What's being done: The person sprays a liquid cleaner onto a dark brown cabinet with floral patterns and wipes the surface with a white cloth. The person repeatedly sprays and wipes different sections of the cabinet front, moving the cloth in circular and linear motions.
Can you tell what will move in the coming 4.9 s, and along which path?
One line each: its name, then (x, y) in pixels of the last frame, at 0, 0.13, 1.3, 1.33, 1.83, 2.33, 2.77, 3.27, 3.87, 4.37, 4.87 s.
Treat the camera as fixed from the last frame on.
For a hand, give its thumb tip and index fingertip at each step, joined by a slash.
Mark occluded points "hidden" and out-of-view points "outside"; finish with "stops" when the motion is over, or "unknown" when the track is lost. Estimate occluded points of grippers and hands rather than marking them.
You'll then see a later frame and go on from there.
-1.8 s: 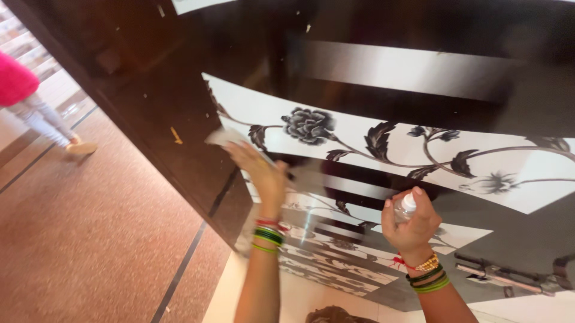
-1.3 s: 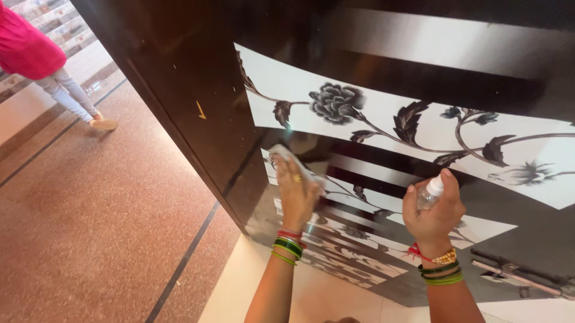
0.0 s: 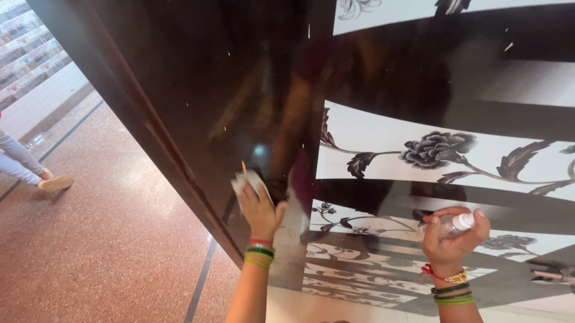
white cloth: (252, 187) (230, 123) (209, 30) (223, 37) (349, 194) (347, 27) (397, 184) (456, 111) (449, 208) (449, 197) outside
small clear spray bottle: (447, 226) (449, 227) (448, 224) (448, 225) (457, 222) (455, 226) (532, 250) (533, 253) (549, 267) (549, 270) outside
left hand: (288, 201)/(260, 178) (278, 162)/(240, 127) (286, 56)/outside (301, 68)/(235, 3) (367, 219)/(365, 188) (413, 96)/(373, 19) (408, 219)/(426, 183) (457, 177)/(465, 119) (451, 247)/(490, 216) (459, 234)/(468, 193) outside
right hand: (436, 215)/(474, 208) (437, 215)/(477, 208) (437, 213)/(477, 206) (438, 213)/(478, 207) (442, 212)/(478, 201) (441, 222)/(466, 205) (508, 240)/(554, 232) (508, 245)/(550, 234) (520, 254)/(569, 247) (529, 263)/(560, 250) (573, 295)/outside

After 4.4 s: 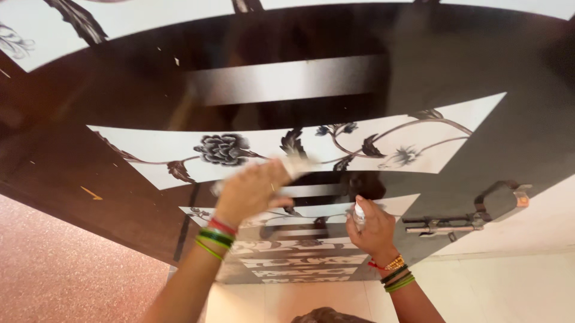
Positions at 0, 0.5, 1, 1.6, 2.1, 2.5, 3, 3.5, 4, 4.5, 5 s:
white cloth: (274, 172) (382, 121) (349, 21) (405, 164) (516, 16) (410, 201) (303, 207) (370, 200) (214, 221) (281, 210) (269, 205)
small clear spray bottle: (359, 215) (405, 236) (406, 232) (403, 229) (404, 232) (418, 242) (431, 250) (416, 248) (416, 245) (375, 237) (357, 230)
left hand: (289, 202)/(288, 165) (384, 187)/(403, 122) (405, 105)/(411, 10) (377, 207)/(449, 165) (491, 130)/outside (396, 215)/(432, 205) (328, 214)/(301, 193) (386, 227)/(375, 194) (249, 211)/(207, 211) (311, 226)/(279, 202) (298, 223)/(262, 199)
right hand: (351, 213)/(359, 197) (393, 230)/(406, 216) (394, 232)/(404, 211) (397, 225)/(403, 208) (399, 226)/(404, 211) (410, 245)/(414, 224) (421, 255)/(428, 231) (411, 254)/(412, 228) (406, 249)/(412, 226) (365, 239)/(369, 219) (346, 232)/(348, 212)

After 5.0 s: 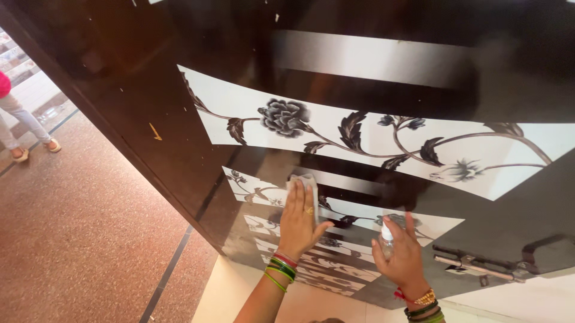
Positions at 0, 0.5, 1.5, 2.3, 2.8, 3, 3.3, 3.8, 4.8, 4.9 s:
white cloth: (304, 191) (201, 176) (158, 159) (163, 162) outside outside (186, 45) outside (164, 148) (183, 153)
small clear spray bottle: (387, 240) (353, 224) (329, 199) (326, 199) (330, 201) (330, 201) (327, 201) (328, 203) (354, 239) (361, 242)
left hand: (326, 217)/(299, 183) (211, 171)/(189, 164) (184, 163)/(156, 154) (185, 172)/(162, 152) (94, 42)/outside (166, 74)/(134, 7) (205, 105)/(191, 48) outside (191, 154)/(159, 145) (216, 164)/(179, 151)
right hand: (374, 239)/(383, 219) (342, 226)/(350, 204) (319, 200)/(334, 178) (318, 198)/(336, 177) (321, 202)/(342, 177) (321, 203)/(341, 178) (319, 204)/(338, 179) (319, 205)/(341, 179) (345, 235)/(360, 213) (351, 238)/(367, 216)

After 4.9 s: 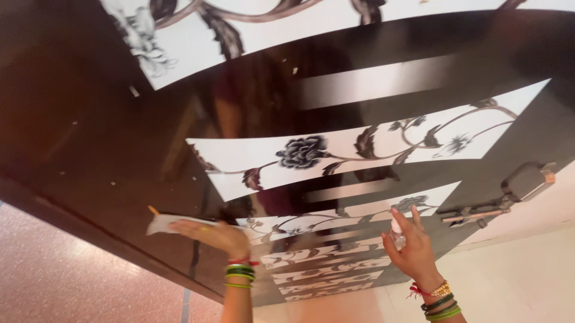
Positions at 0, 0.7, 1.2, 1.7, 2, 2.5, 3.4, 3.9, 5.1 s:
white cloth: (184, 224) (280, 216) (354, 206) (360, 209) (389, 187) (349, 174) (272, 197) (337, 97) hidden
small clear spray bottle: (397, 233) (421, 232) (388, 238) (351, 237) (314, 235) (239, 238) (204, 204) (197, 211) (191, 220)
left hand: (222, 221)/(180, 224) (320, 228)/(280, 208) (378, 246)/(364, 220) (366, 243)/(349, 220) (334, 236)/(318, 225) (255, 243)/(232, 231) (215, 208)/(182, 186) (198, 217)/(160, 195) (191, 222)/(147, 210)
right hand: (385, 234)/(393, 209) (413, 239)/(418, 211) (390, 247)/(379, 223) (359, 241)/(354, 216) (376, 210)/(380, 186) (324, 205)/(338, 173) (264, 226)/(263, 195) (304, 161)/(326, 110) outside

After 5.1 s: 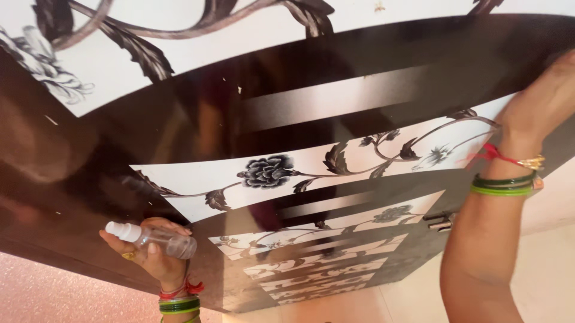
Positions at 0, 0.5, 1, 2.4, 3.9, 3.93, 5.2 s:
white cloth: hidden hidden hidden (481, 126) (472, 197) (478, 194) (346, 174)
small clear spray bottle: (155, 240) (195, 239) (194, 247) (199, 244) (200, 238) (201, 238) (234, 242)
left hand: (153, 243)/(105, 231) (196, 240)/(152, 226) (195, 251)/(151, 238) (200, 248)/(157, 232) (198, 248)/(157, 223) (198, 248)/(157, 222) (236, 248)/(204, 222)
right hand: (560, 50)/outside (429, 75)/outside unknown

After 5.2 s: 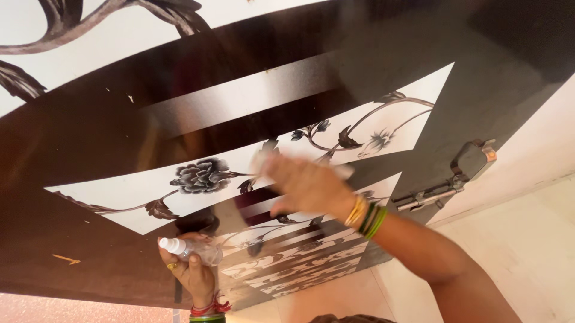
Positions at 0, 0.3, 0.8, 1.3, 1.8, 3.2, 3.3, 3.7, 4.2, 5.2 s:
white cloth: (292, 168) (317, 189) (467, 129) (450, 123) (504, 71) (344, 62) (413, 55) (525, 112) (340, 207) (433, 170)
small clear spray bottle: (193, 250) (194, 251) (235, 249) (267, 235) (269, 236) (269, 235) (269, 239) stops
left hand: (194, 256)/(161, 235) (194, 257)/(163, 235) (243, 248)/(220, 228) (274, 237)/(251, 215) (274, 237)/(252, 215) (275, 239)/(254, 214) (274, 240)/(252, 216) (272, 241)/(250, 216) (273, 240)/(251, 214) (269, 242)/(245, 216)
right hand: (279, 207)/(276, 163) (310, 222)/(303, 187) (421, 151)/(459, 126) (393, 168)/(434, 136) (435, 125)/(488, 76) (332, 137)/(342, 79) (387, 87)/(433, 28) (530, 100)/(565, 91) (330, 233)/(329, 202) (407, 178)/(433, 164)

